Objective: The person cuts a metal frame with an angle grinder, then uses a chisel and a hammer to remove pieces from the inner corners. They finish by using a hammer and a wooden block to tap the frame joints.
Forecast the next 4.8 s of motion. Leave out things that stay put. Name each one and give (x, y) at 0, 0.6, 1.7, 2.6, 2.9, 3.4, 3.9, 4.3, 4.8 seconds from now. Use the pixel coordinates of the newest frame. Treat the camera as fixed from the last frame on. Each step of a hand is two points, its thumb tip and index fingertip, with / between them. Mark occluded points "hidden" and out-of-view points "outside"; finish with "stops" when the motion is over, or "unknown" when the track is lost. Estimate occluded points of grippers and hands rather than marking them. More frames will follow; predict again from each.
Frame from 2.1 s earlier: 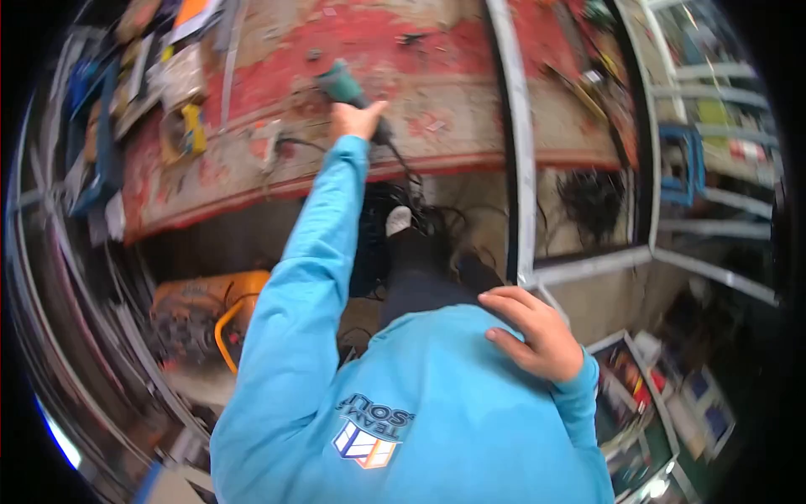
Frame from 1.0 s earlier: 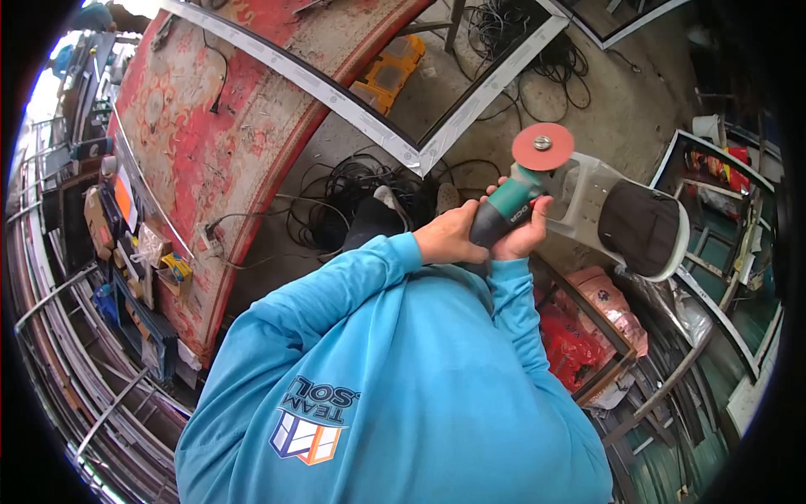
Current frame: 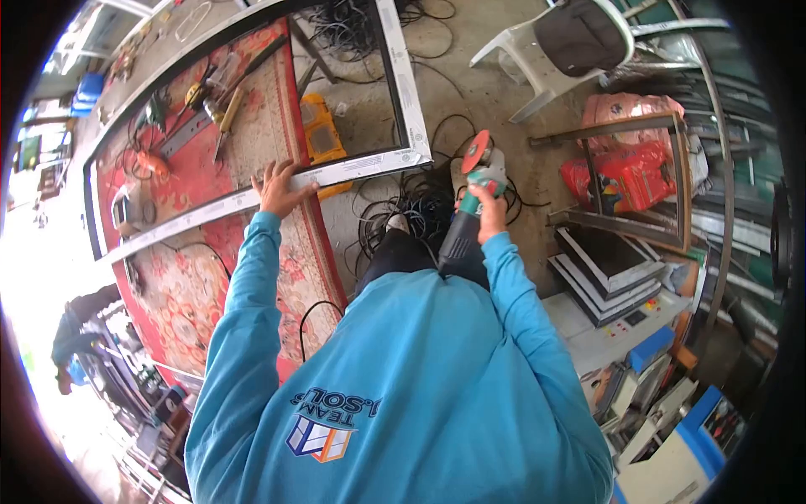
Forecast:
green angle grinder with red disc: (472, 204) (424, 229) (422, 225) (428, 230) (425, 227) stops
right hand: (472, 187)/(472, 185) (422, 215)/(426, 213) (420, 207)/(422, 209) (424, 212)/(430, 213) (422, 208)/(429, 210) stops

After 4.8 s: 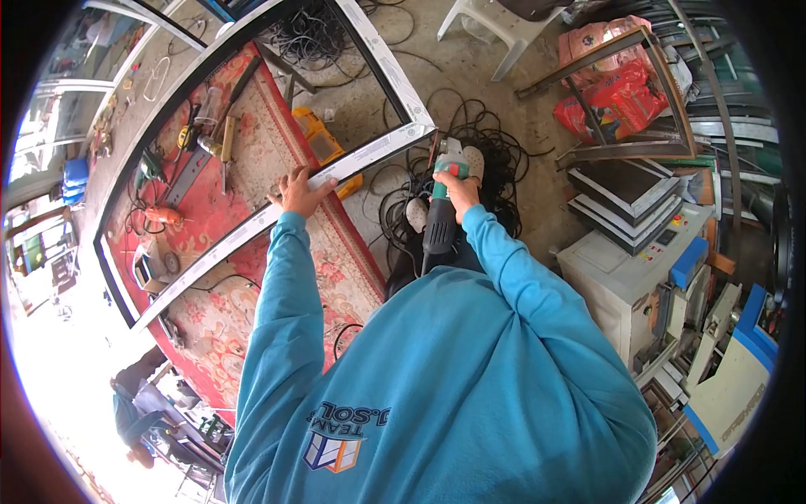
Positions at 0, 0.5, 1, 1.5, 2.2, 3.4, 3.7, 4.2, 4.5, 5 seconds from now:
green angle grinder with red disc: (445, 192) (442, 190) (441, 191) (453, 182) (514, 72) outside outside outside outside outside
right hand: (436, 173)/(441, 177) (435, 173)/(440, 175) (434, 174)/(437, 177) (449, 164)/(449, 169) (536, 48)/(506, 60) outside outside outside outside outside

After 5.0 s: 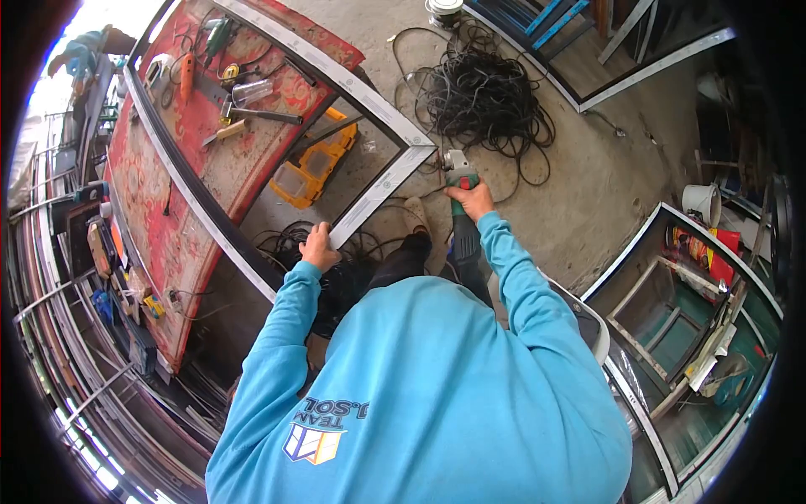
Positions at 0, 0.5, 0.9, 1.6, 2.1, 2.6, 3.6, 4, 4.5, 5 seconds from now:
green angle grinder with red disc: (462, 198) (461, 195) (464, 202) (464, 198) (462, 197) (461, 198) (461, 200) (460, 198) (498, 204) (533, 212)
right hand: (447, 190)/(463, 180) (446, 187)/(462, 179) (449, 192)/(460, 187) (448, 188)/(470, 178) (446, 189)/(469, 179) (444, 189)/(465, 182) (444, 188)/(463, 179) (448, 186)/(459, 184) (504, 183)/(492, 189) (542, 193)/(522, 199)

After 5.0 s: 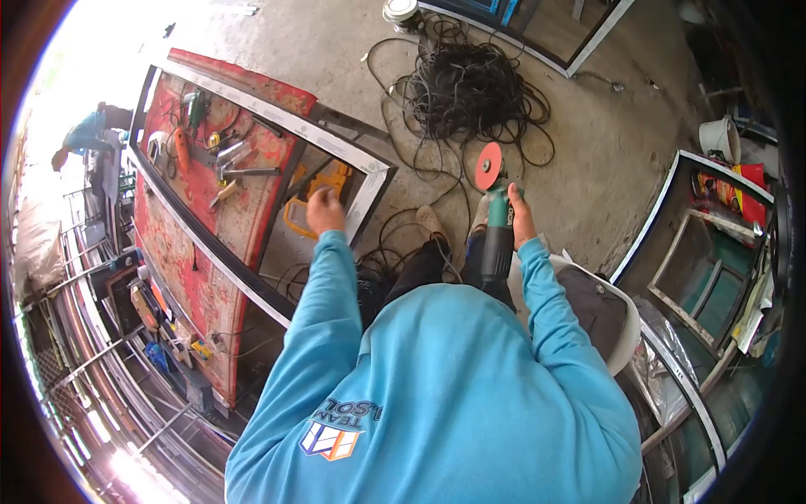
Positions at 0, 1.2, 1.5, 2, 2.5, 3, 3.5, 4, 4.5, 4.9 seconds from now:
green angle grinder with red disc: (497, 212) (391, 211) (260, 302) (196, 333) (200, 293) (192, 303) hidden hidden hidden hidden
wooden-handled chisel: (224, 193) (224, 193) (224, 193) (224, 193) (224, 193) (222, 197) (261, 243) (284, 297) (280, 298) (278, 303)
left hand: (337, 192)/(331, 187) (440, 257)/(415, 220) (320, 320)/(299, 298) (225, 334)/(221, 336) (216, 287)/(214, 299) (229, 303)/(227, 305) (274, 302)/(291, 299) (267, 303)/(284, 299) stops
right hand: (513, 186)/(499, 195) (449, 154)/(406, 181) (292, 245)/(286, 230) (329, 246)/(335, 232) (322, 234)/(325, 225) (238, 196)/(227, 187) (265, 237)/(267, 231) (295, 285)/(286, 292) (288, 285)/(281, 295) (282, 289)/(282, 299)

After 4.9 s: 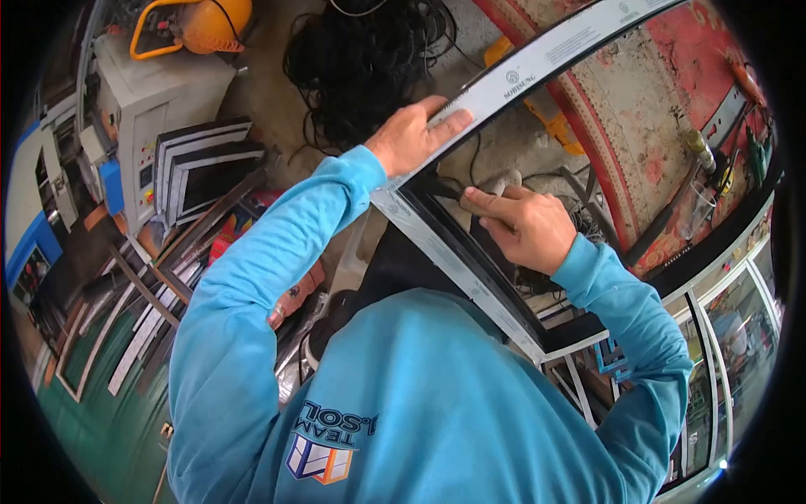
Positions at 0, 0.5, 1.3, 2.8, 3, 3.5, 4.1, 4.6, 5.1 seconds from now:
wooden-handled chisel: (469, 202) (471, 222) (463, 216) (507, 177) (513, 177) (493, 187) (472, 167) (468, 163) (480, 168)
left hand: (469, 118)/(451, 110) (465, 118)/(445, 106) (466, 111)/(443, 106) (458, 102)/(438, 106) (452, 98)/(437, 104) (485, 97)/(463, 95) stops
right hand: (494, 224)/(471, 197) (487, 245)/(471, 214) (470, 240)/(462, 210) (520, 196)/(518, 171) (528, 201)/(524, 172) (519, 201)/(500, 176) (495, 179)/(474, 159) (489, 171)/(471, 152) (498, 186)/(485, 157)

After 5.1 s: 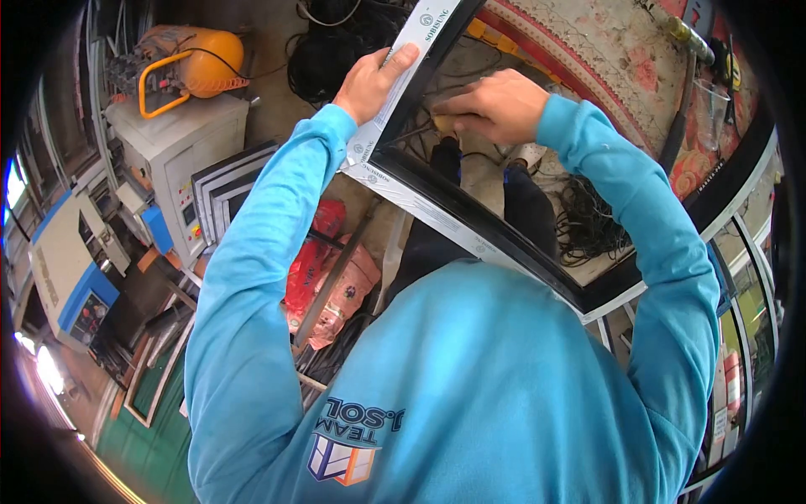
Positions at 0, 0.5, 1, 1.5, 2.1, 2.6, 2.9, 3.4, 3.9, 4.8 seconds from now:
wooden-handled chisel: (438, 123) (441, 183) (433, 177) (432, 184) (437, 176) (465, 183) (495, 192) (508, 98) (469, 74) (434, 109)
black-handled hammer with yellowish head: (684, 101) (684, 101) (684, 101) (684, 101) (684, 101) (684, 101) (684, 101) (688, 109) (575, 180) (491, 227)
left hand: (413, 51)/(409, 59) (413, 52)/(408, 63) (410, 49)/(407, 62) (410, 52)/(405, 66) (411, 49)/(404, 62) (411, 52)/(396, 55) (492, 190)/(512, 133) (505, 130)/(497, 108) (460, 105)/(446, 80) (428, 138)/(414, 114)
right hand: (465, 136)/(445, 112) (457, 194)/(435, 170) (440, 188)/(426, 173) (440, 186)/(425, 186) (443, 191)/(436, 167) (471, 200)/(464, 177) (515, 215)/(505, 185) (663, 118)/(688, 109) (562, 223)/(562, 214) (488, 257)/(491, 250)

